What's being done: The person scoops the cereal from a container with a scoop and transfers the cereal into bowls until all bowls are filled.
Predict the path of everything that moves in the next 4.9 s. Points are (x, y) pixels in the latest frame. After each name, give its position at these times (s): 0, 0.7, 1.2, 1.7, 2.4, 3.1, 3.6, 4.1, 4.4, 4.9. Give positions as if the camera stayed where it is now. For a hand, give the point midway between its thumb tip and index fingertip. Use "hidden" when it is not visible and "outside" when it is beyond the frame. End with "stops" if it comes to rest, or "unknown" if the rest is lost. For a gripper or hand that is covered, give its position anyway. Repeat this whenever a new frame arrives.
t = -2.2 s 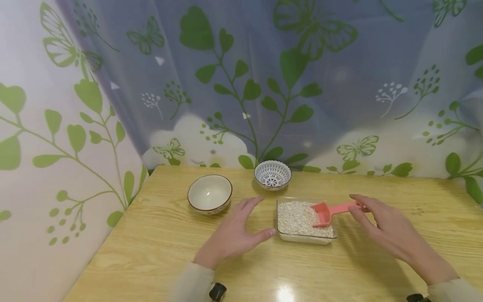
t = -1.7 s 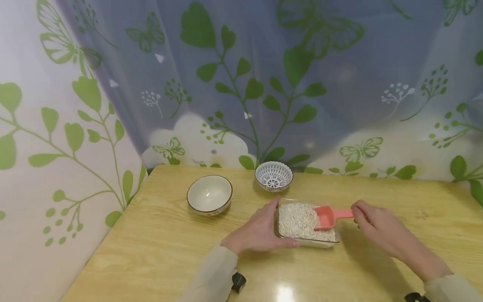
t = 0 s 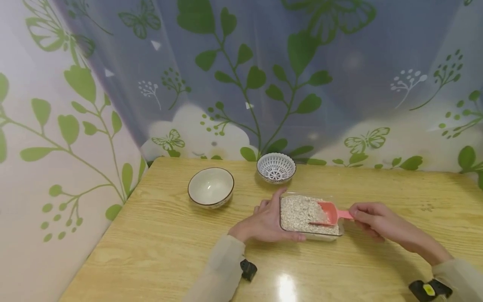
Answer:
pink plastic scoop: (330, 214) (328, 213) (331, 209) (338, 204) (342, 203) (342, 204) (340, 202) (338, 201) (332, 196) (319, 187)
cream bowl with dark rim: (211, 188) (211, 188) (211, 188) (211, 188) (211, 188) (214, 187) (231, 197) (249, 203) (253, 205) (253, 204)
left hand: (292, 206) (289, 208) (290, 208) (296, 206) (230, 176) (210, 182) (226, 193) (243, 199) (247, 199) (247, 200)
right hand: (347, 214) (342, 215) (349, 215) (355, 212) (359, 212) (359, 213) (357, 211) (357, 211) (353, 206) (338, 196)

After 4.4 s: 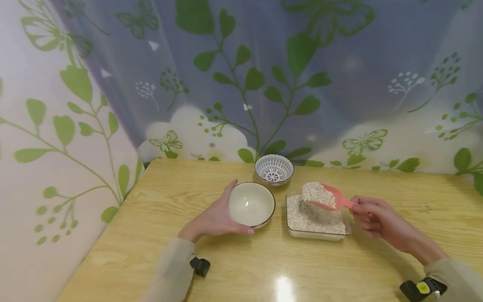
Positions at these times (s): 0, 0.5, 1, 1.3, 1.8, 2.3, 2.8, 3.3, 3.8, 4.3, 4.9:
pink plastic scoop: (331, 198) (318, 189) (296, 187) (283, 189) (272, 194) (269, 195) (266, 191) (265, 193) (269, 191) (295, 186) (318, 208)
right hand: (351, 207) (336, 197) (313, 193) (300, 194) (291, 197) (285, 199) (285, 201) (288, 201) (286, 198) (311, 193) (337, 210)

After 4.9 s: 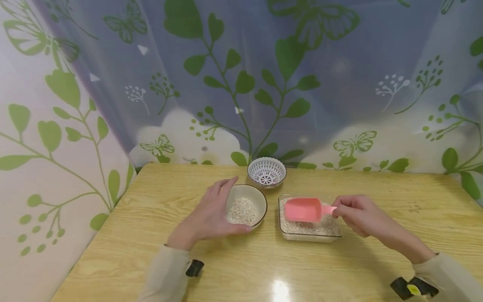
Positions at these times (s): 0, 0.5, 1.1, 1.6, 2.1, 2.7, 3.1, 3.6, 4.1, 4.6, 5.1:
pink plastic scoop: (310, 210) (323, 213) (335, 213) (345, 211) (353, 208) (340, 207) (336, 211) (331, 212) stops
glass container of oats: (309, 220) (309, 220) (318, 219) stops
left hand: (244, 199) (287, 210) (305, 209) stops
right hand: (329, 211) (342, 213) (353, 213) (364, 209) (365, 203) (349, 202) (351, 204) (346, 208) (351, 210) (345, 212) (350, 211)

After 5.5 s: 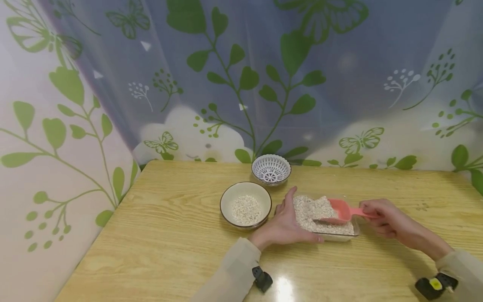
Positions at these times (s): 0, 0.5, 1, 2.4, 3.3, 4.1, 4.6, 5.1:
pink plastic scoop: (339, 211) (347, 198) (347, 196) (337, 189) (296, 186) (266, 199) (263, 194) (261, 192)
left hand: (306, 206) (306, 206) (307, 206) (238, 197) (241, 200) stops
right hand: (362, 209) (367, 206) (368, 206) (358, 197) (322, 192) (283, 203) stops

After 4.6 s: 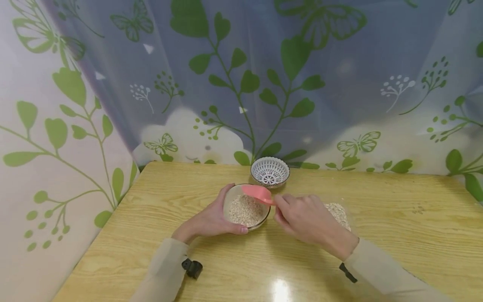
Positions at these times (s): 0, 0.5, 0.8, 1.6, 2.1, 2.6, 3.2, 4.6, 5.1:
pink plastic scoop: (262, 195) (260, 194) (262, 194) (275, 192) (299, 198) (318, 210) (337, 216) (357, 215) (356, 220)
left hand: (241, 202) (240, 202) (240, 202) (240, 201) (240, 197) (248, 195) (277, 198) (304, 208) (303, 208)
right hand: (278, 206) (280, 207) (279, 206) (294, 197) (318, 203) (339, 211) (357, 216) (373, 211) (367, 209)

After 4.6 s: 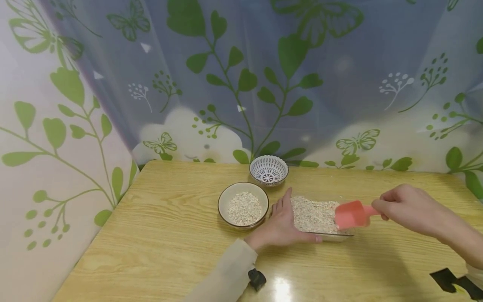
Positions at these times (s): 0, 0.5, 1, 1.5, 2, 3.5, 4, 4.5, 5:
pink plastic scoop: (355, 214) (354, 218) (341, 218) (337, 218) (333, 218) (338, 215) (339, 213) (340, 204) (342, 202)
right hand: (371, 210) (365, 207) (349, 210) (355, 212) (351, 213) (358, 218) (360, 217) (358, 212) (360, 211)

